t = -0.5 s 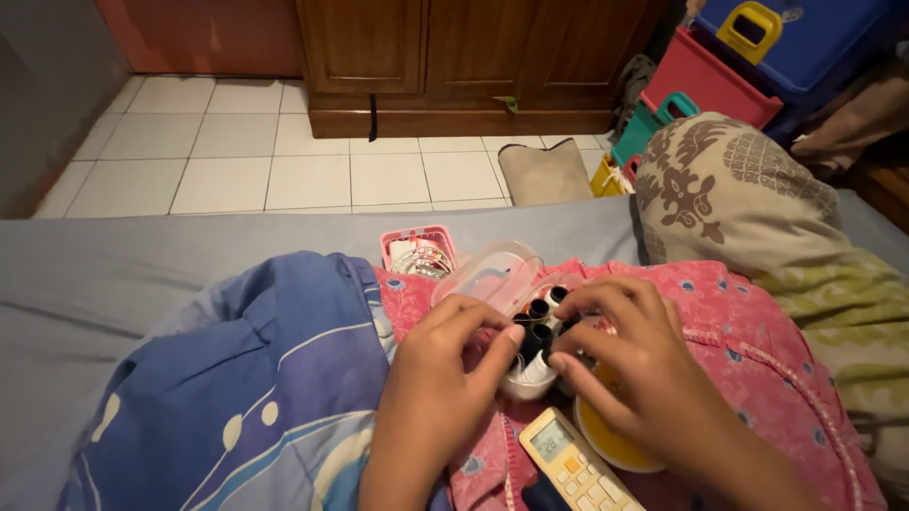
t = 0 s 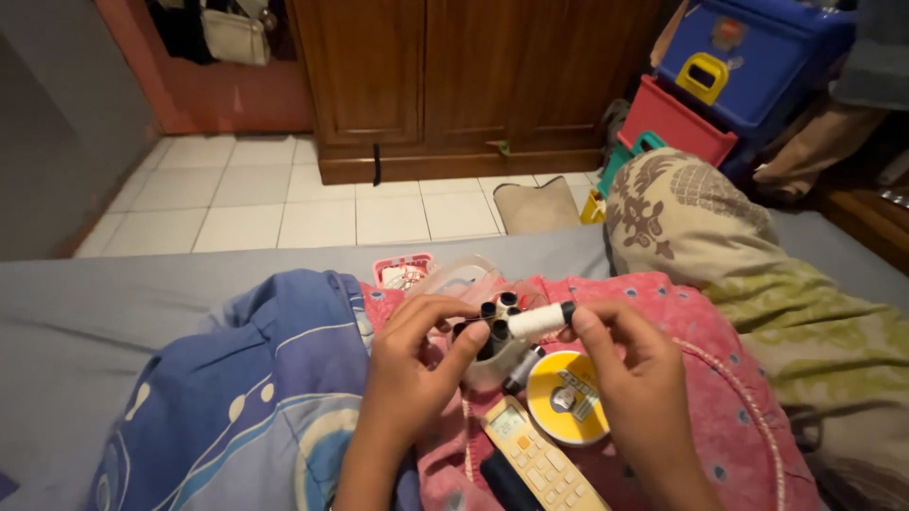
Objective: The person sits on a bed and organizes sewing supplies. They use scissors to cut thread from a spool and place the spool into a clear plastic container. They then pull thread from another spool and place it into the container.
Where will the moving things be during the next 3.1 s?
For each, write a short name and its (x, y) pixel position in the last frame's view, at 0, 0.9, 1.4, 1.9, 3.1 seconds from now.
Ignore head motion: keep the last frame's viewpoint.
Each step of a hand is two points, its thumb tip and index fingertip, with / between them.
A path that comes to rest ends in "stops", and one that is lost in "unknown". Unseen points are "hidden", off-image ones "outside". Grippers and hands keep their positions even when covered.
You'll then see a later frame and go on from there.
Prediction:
white thread spool with black core: (540, 321) (506, 398) (495, 412) (492, 415) hidden
left hand: (481, 332)/(478, 321) (490, 398)/(494, 390) (497, 438)/(495, 412) (493, 430)/(490, 415) (462, 384)/(459, 376)
right hand: (577, 325)/(562, 328) (535, 430)/(508, 400) (534, 426)/(510, 409) (529, 428)/(511, 414) (491, 327)/(495, 327)

